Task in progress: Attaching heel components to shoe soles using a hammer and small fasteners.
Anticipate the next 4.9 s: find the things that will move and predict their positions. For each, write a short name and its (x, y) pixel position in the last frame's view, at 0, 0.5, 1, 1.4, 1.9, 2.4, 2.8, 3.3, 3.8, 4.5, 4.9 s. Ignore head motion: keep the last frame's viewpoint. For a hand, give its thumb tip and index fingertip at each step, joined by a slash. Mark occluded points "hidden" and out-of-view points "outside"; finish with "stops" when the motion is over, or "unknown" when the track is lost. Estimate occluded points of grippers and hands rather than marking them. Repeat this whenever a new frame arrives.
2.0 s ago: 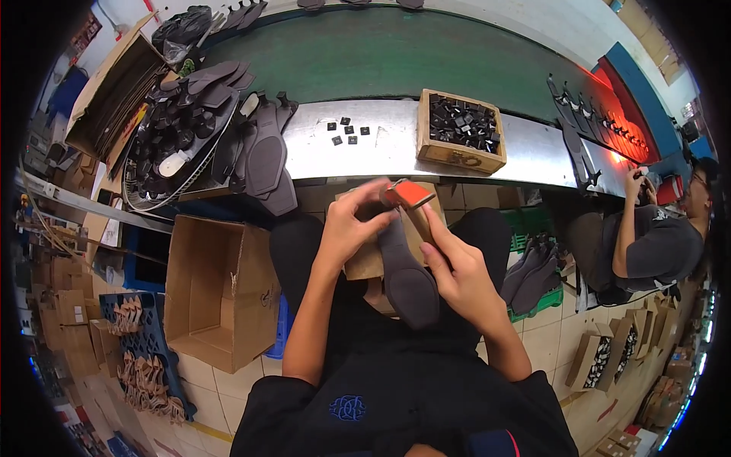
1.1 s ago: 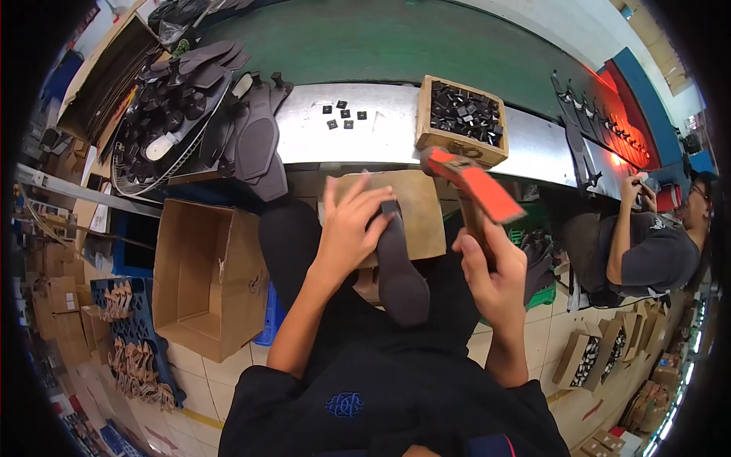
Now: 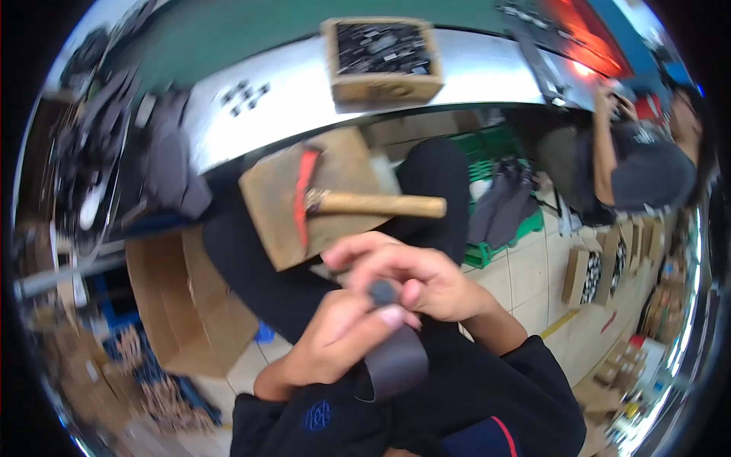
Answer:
red-headed hammer with wooden handle: (323, 202) (323, 202) (323, 202) (341, 200) (363, 198) (493, 198) (483, 192) (531, 140) (437, 123) (319, 138) (317, 151)
dark grey heeled shoe sole: (392, 348) (512, 215) stops
dark grey heeled shoe sole: (537, 69) (537, 69) (544, 71) (413, 245) (271, 243) (347, 234) (347, 234) (347, 234) (321, 225) (342, 243) (342, 246)
small black square heel tip: hidden hidden hidden hidden hidden hidden hidden (433, 152) (365, 184) (309, 164) (310, 169)
left hand: (391, 312)/(408, 313) (458, 235)/(430, 153) (397, 198)/(387, 152) (409, 217)/(361, 96) (266, 217)/(251, 166) (387, 68)/(388, 62) (380, 65)/(387, 64) (408, 170)/(421, 157) (310, 156)/(278, 127) (317, 179)/(309, 165) (318, 184)/(310, 168)
right hand: (433, 304)/(358, 274) (532, 208)/(534, 199) (546, 80)/(554, 81) (492, 226)/(499, 244) (388, 224)/(408, 198) (473, 217)/(474, 231) (470, 205)/(469, 194) (474, 183)/(462, 147) (377, 194)/(380, 185) (321, 168)/(313, 155) (332, 175)/(318, 159)

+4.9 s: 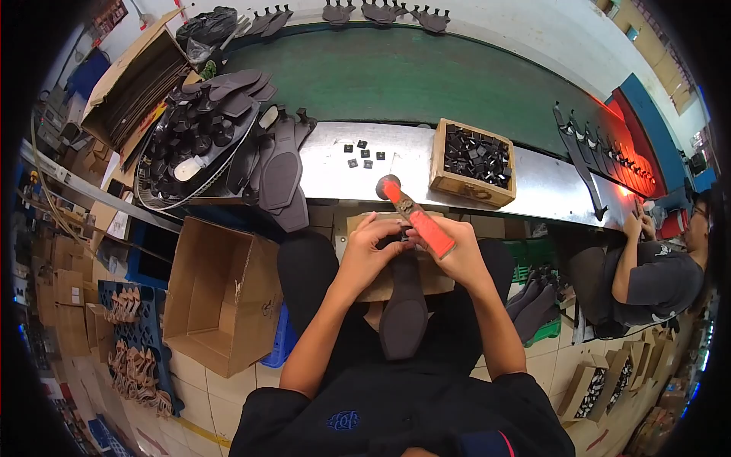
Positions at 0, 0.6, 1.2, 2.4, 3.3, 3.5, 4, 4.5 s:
red-headed hammer with wooden handle: (418, 221) (445, 223) (434, 241) (433, 246) (405, 279) stops
dark grey heeled shoe sole: (404, 299) (405, 298) (404, 305) (429, 357) (441, 395) (445, 397) (440, 398) (437, 427)
small black square heel tip: (404, 232) (405, 234) hidden (430, 313) (454, 355) (460, 358) (461, 354) (480, 402)
left hand: (405, 245)/(402, 231) (409, 245)/(408, 231) (408, 245)/(407, 231) (425, 330)/(431, 321) (453, 371)/(460, 388) (454, 376)/(461, 387) (460, 371)/(464, 391) (471, 414)/(461, 436)
right hand: (421, 242)/(414, 226) (449, 275)/(456, 237) (444, 291)/(448, 246) (456, 276)/(454, 241) (476, 341)/(435, 360) (484, 344)/(442, 363) (482, 366)/(448, 352) (484, 406)/(475, 382)

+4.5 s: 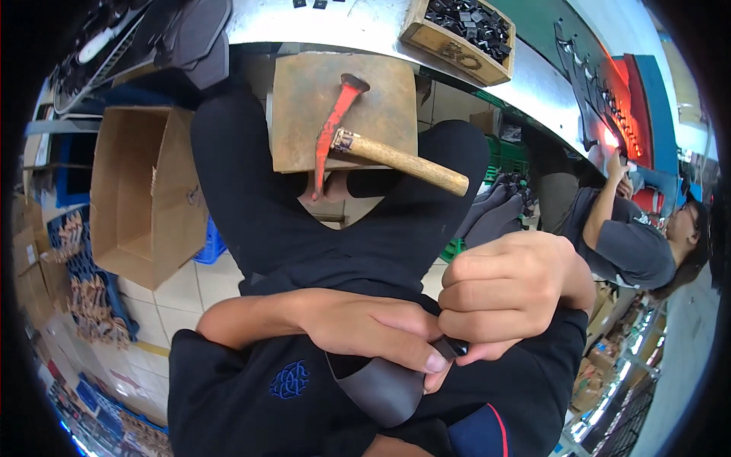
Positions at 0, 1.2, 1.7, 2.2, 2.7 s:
dark grey heeled shoe sole: (391, 377) (402, 376) (404, 340) (410, 351) (410, 345)
small black square heel tip: (453, 346) (456, 326) (430, 278) (428, 290) (429, 287)
left hand: (441, 365)/(422, 388) (437, 359)/(429, 379) (431, 306)/(430, 339) (426, 324)/(425, 341) (433, 324)/(421, 339)
right hand: (460, 354)/(449, 315) (452, 346)/(435, 304) (464, 304)/(411, 271) (486, 292)/(411, 298) (476, 293)/(410, 297)

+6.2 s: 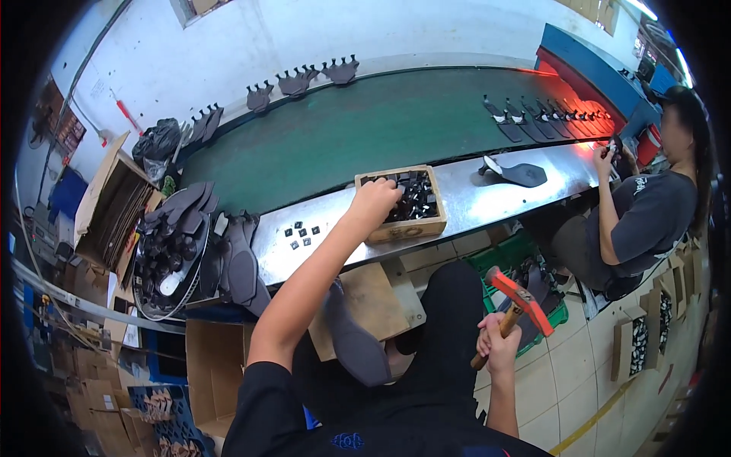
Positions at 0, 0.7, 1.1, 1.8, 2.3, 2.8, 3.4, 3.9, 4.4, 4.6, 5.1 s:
red-headed hammer with wooden handle: (516, 304) (490, 275) (493, 256) (508, 329) (398, 241) (350, 281) (344, 290) (345, 304) (435, 284) (373, 285) (355, 320)
dark grey heeled shoe sole: (354, 337) (354, 337) (354, 337) (354, 337) (357, 340) (370, 349) (367, 351) (372, 349) (369, 348) (371, 348) (370, 414)
small black square heel tip: hidden hidden (393, 213) (423, 375) (371, 281) (342, 298) (339, 297) (340, 295) (341, 294) (341, 299) (380, 374)
left hand: (389, 201)/(390, 199) (385, 199)/(386, 195) (393, 218)/(372, 192) (414, 387)/(369, 359) (349, 273)/(330, 252) (353, 300)/(347, 286) (347, 303)/(343, 289) (348, 308)/(344, 287) (359, 316)/(305, 268) (348, 315)/(336, 289) (378, 393)/(397, 396)
right hand: (492, 313)/(485, 326) (466, 288)/(461, 303) (465, 273)/(454, 262) (442, 379)/(436, 353) (381, 289)/(379, 278) (352, 300)/(347, 286) (356, 309)/(351, 294) (371, 338)/(356, 303) (383, 344)/(375, 294) (389, 328)/(378, 293) (385, 350)/(366, 339)

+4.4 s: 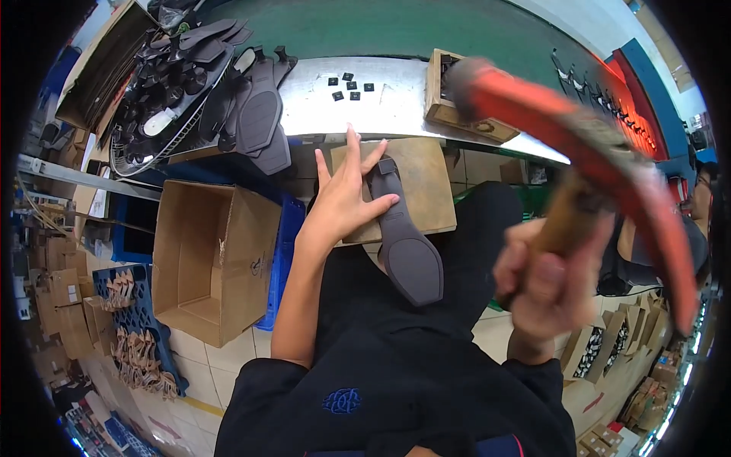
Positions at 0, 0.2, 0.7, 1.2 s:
red-headed hammer with wooden handle: (594, 171) (469, 156) (408, 200) (408, 200)
dark grey heeled shoe sole: (404, 242) (407, 243) (428, 331) (428, 313)
small black square heel tip: (386, 167) (383, 173) (438, 275) (431, 254)
left hand: (397, 200)/(352, 123) (385, 195)/(380, 159) (436, 301)/(450, 310) (432, 271)/(444, 281)
right hand: (475, 232)/(499, 160) (462, 219)/(469, 169) (449, 245)/(420, 227) (467, 245)/(437, 239)

